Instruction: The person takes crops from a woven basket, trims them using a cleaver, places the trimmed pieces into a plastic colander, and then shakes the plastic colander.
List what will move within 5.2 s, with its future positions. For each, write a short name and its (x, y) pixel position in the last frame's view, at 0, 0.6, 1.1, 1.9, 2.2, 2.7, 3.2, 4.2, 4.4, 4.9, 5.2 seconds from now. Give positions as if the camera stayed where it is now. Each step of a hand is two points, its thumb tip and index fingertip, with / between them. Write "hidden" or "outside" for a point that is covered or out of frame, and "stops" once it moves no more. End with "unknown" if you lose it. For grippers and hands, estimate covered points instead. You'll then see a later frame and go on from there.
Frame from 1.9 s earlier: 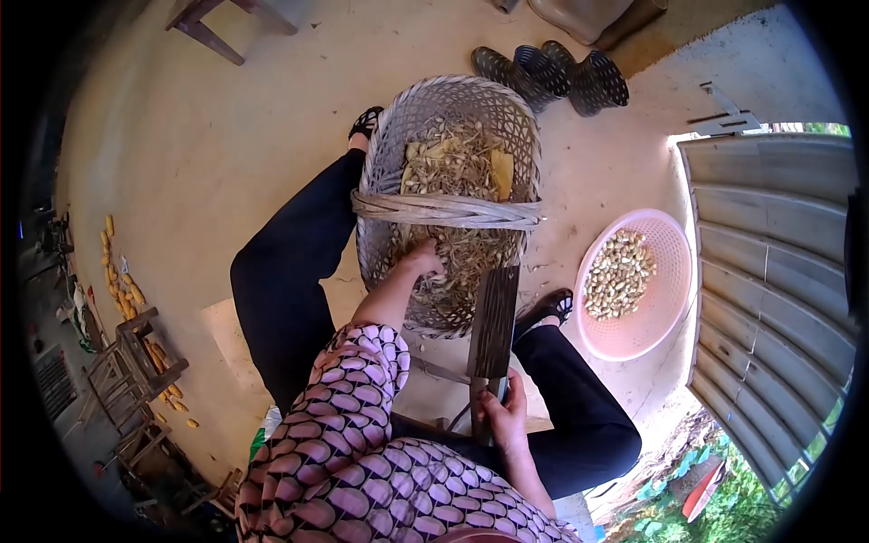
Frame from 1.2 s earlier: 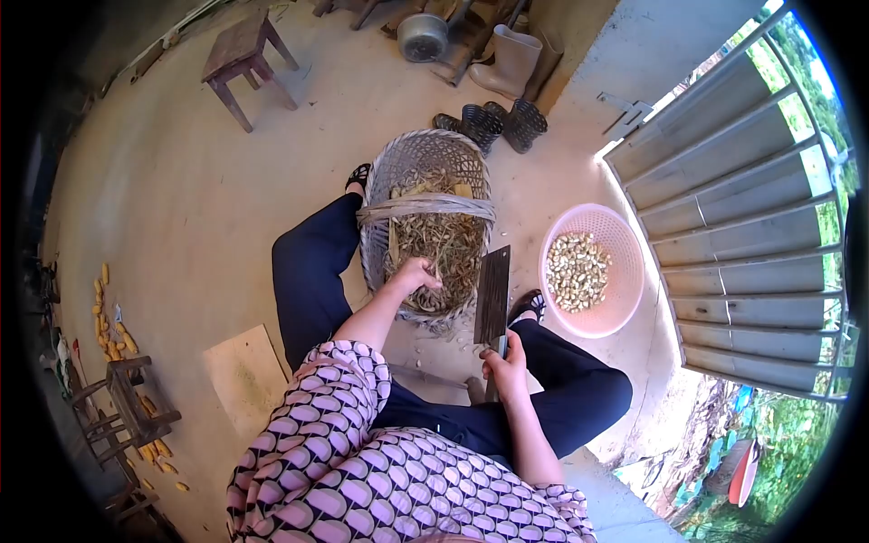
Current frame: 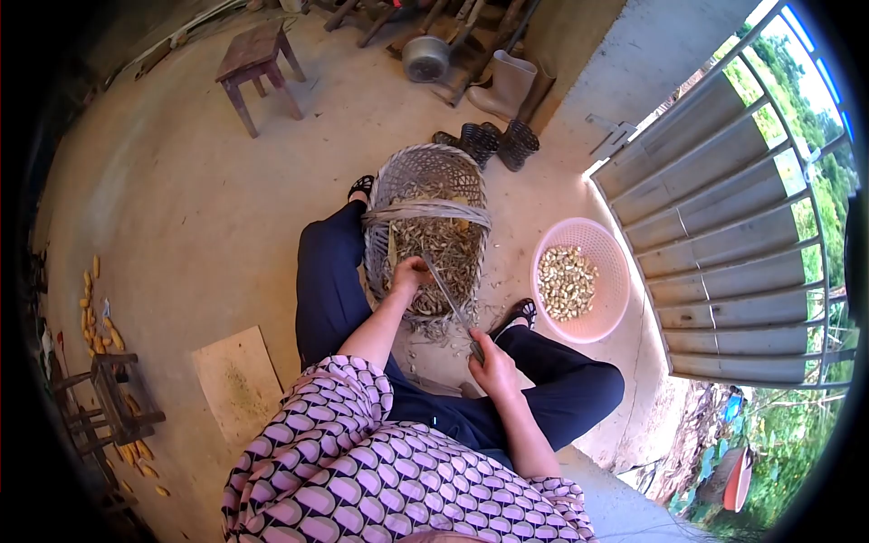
steel cleaver: (449, 299) (474, 302) (459, 294) (487, 299) (487, 293) (488, 286) (483, 288) (443, 298) (449, 293) (466, 294) (458, 291)
left hand: (432, 274)/(428, 269) (438, 268)/(444, 256) (433, 268)/(431, 266) (425, 248)/(425, 246) (450, 208)/(456, 205) (409, 274)/(407, 274) (416, 300)/(420, 294) (423, 272)/(427, 271) (439, 285)/(440, 283) (435, 280)/(435, 278) (426, 274)/(426, 271)
right hand: (476, 358)/(476, 333) (480, 351)/(489, 330) (472, 352)/(478, 327) (485, 344)/(493, 325) (485, 339)/(492, 321) (487, 331)/(493, 315) (484, 331)/(490, 316) (472, 359)/(472, 335) (473, 351)/(475, 328) stops

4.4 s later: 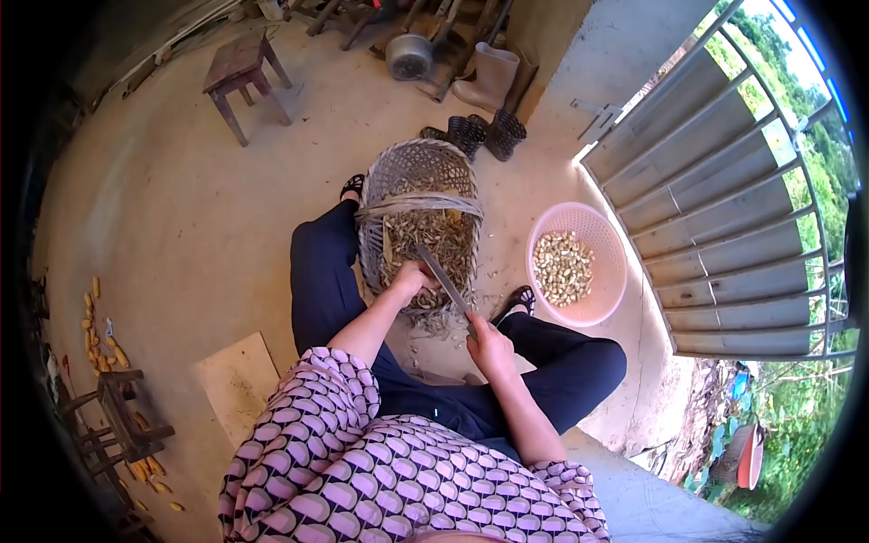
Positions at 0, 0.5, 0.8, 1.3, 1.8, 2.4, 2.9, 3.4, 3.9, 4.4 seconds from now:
steel cleaver: (444, 282) (461, 283) (453, 280) (446, 286) (474, 287) (485, 278) (478, 275) (477, 272) (442, 282) (477, 282)
small garlic-like bulb: (428, 278) (430, 278) (422, 272) (424, 273) (447, 277) hidden hidden hidden hidden hidden
left hand: (434, 276)/(435, 273) (430, 271)/(429, 269) (421, 266)/(421, 263) (421, 262)/(422, 263) (445, 273)/(452, 271) (430, 274)/(434, 267) (425, 298)/(428, 294) (448, 264)/(451, 259) (430, 264)/(431, 262) (450, 271)/(457, 266)
right hand: (472, 339)/(473, 315) (472, 334)/(479, 313) (469, 338)/(475, 315) (465, 341)/(471, 318) (477, 332)/(482, 314) (484, 326)/(491, 310) (481, 322)/(487, 304) (481, 330)/(488, 307) (472, 341)/(472, 317) (481, 328)/(488, 310)

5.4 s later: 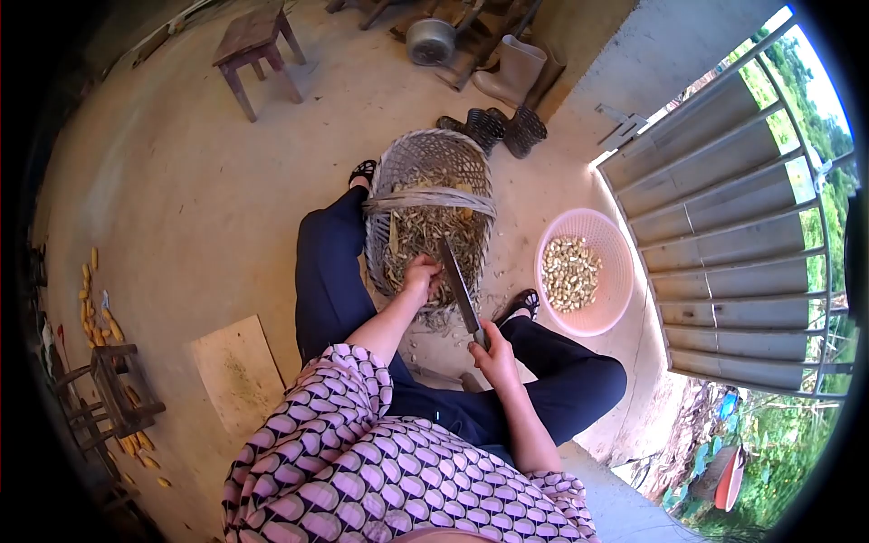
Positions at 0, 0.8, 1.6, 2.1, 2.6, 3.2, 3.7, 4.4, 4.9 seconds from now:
steel cleaver: (459, 289) (490, 281) (483, 280) (486, 280) (490, 286) (457, 293) (499, 279) (490, 281) (490, 275)
left hand: (439, 265)/(434, 265) (422, 231)/(422, 232) (402, 258)/(398, 251) (407, 260)/(408, 262) (444, 260)/(451, 248) (439, 267)/(437, 254) (439, 264)/(443, 254) (422, 259)/(424, 263) (402, 249)/(401, 245)
right hand: (472, 346)/(478, 322) (486, 330)/(493, 314) (486, 324)/(491, 308) (488, 329)/(493, 310) (486, 343)/(494, 321) (474, 351)/(481, 325) (493, 338)/(504, 318) (491, 343)/(499, 321) (490, 329)/(498, 309)

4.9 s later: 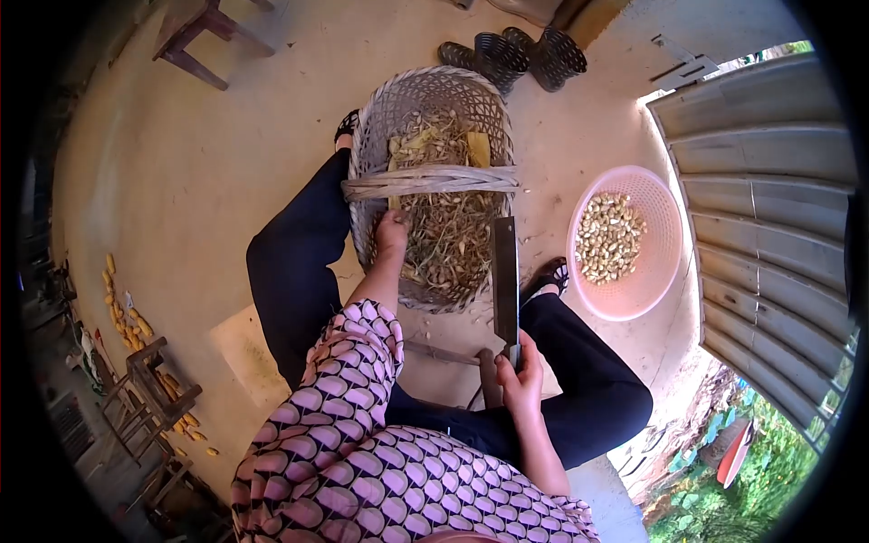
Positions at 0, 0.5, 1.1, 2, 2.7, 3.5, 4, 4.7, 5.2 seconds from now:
steel cleaver: (505, 285) (507, 280) (487, 306) (493, 308) (454, 322) (479, 332) (480, 315) (486, 328) (486, 282)
small garlic-like bulb: hidden hidden (461, 248) (455, 293) (426, 276) (463, 302) (452, 277) (477, 282) hidden
left hand: (406, 219)/(404, 214) (453, 249)/(466, 244) (461, 254)/(457, 245) (451, 293)/(458, 281) (420, 262)/(421, 267) (459, 294)/(453, 291) (444, 276)/(454, 266) (482, 274)/(492, 244) (597, 265)/(604, 243)
right hand: (500, 360)/(511, 332) (500, 352)/(513, 328) (493, 377)/(505, 349) (496, 364)/(512, 338) (472, 385)/(481, 357) (482, 371)/(494, 344) (484, 371)/(497, 344) (486, 370)/(497, 342) (491, 362)/(503, 340)

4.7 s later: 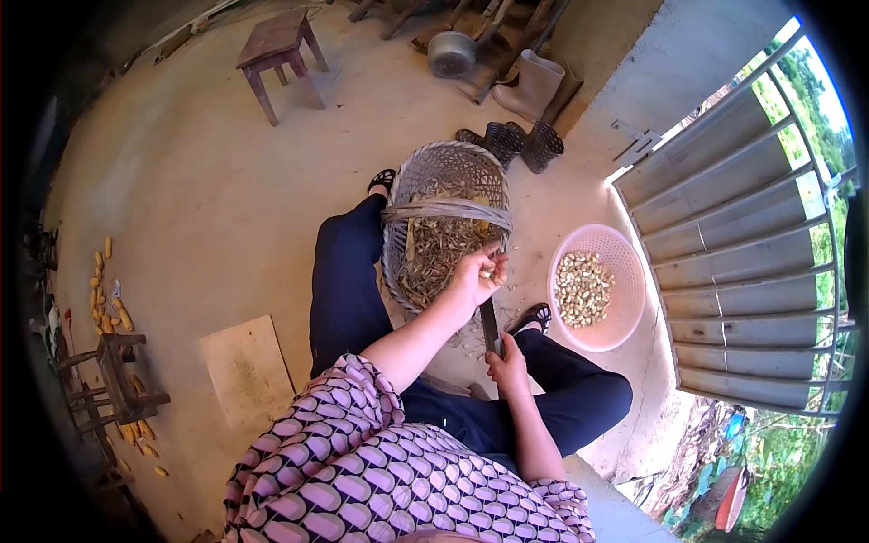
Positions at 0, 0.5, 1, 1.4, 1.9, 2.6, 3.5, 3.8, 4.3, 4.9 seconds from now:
steel cleaver: (489, 319) (488, 292) (488, 299) (481, 293) (492, 290) (487, 295) (460, 298) (459, 297) (462, 294) (499, 303)
small garlic-like bulb: hidden hidden hidden hidden (443, 266) (446, 269) hidden hidden hidden (471, 282)
left hand: (491, 262)/(498, 247) (571, 261)/(574, 250) (419, 231)/(417, 233) (427, 228)/(419, 226) (446, 273)/(446, 262) (436, 261)/(446, 264) (443, 262)/(446, 258) (439, 261)/(446, 257) (444, 270)/(444, 259) (469, 279)/(473, 275)
right hand: (489, 355)/(497, 333) (491, 357)/(500, 341) (493, 349)/(499, 332) (492, 336)/(498, 318) (496, 339)/(502, 320) (490, 360)/(499, 337) (490, 365)/(490, 339) (488, 364)/(488, 339) (489, 363)/(490, 338) (499, 353)/(506, 333)

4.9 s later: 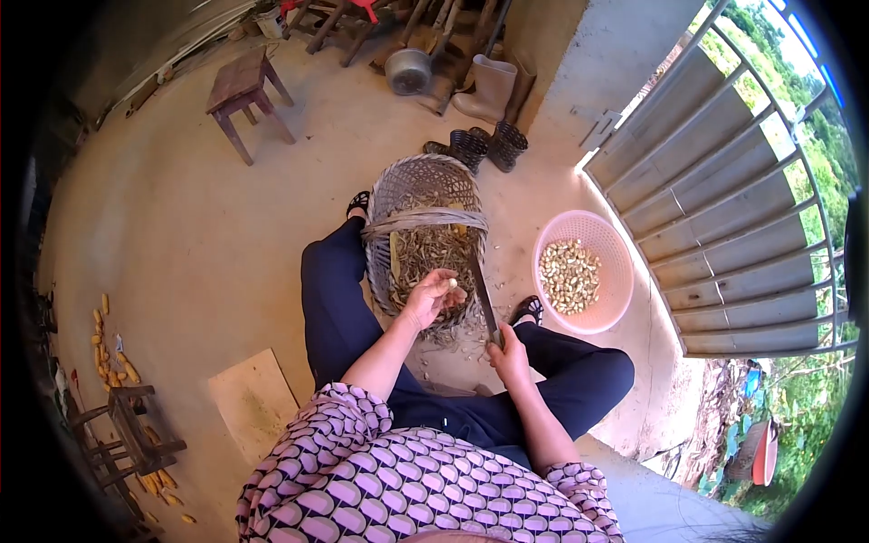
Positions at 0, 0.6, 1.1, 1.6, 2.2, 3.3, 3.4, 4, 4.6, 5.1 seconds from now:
steel cleaver: (483, 299) (454, 296) (441, 300) (473, 303) (483, 294) (463, 269) (463, 266) (477, 287) (433, 315) (436, 313)
small garlic-like bulb: (452, 282) (432, 277) (443, 284) (456, 292) hidden hidden hidden hidden hidden hidden
small garlic-like bulb: hidden hidden hidden hidden hidden hidden (417, 276) (438, 281) hidden hidden
left hand: (449, 279)/(453, 275) (425, 274)/(422, 274) (418, 276)/(418, 271) (451, 287)/(451, 285) (427, 268)/(432, 273) (409, 264)/(402, 262) (423, 283)/(418, 277) (442, 287)/(443, 281) (416, 279)/(424, 279) (414, 283)/(423, 284)
right hand: (491, 347)/(496, 327) (474, 352)/(478, 329) (475, 355)/(472, 331) (486, 349)/(488, 328) (486, 340)/(489, 324) (474, 315)/(476, 298) (474, 315)/(476, 297) (486, 349)/(492, 325) (475, 364)/(468, 344) (477, 361)/(470, 341)

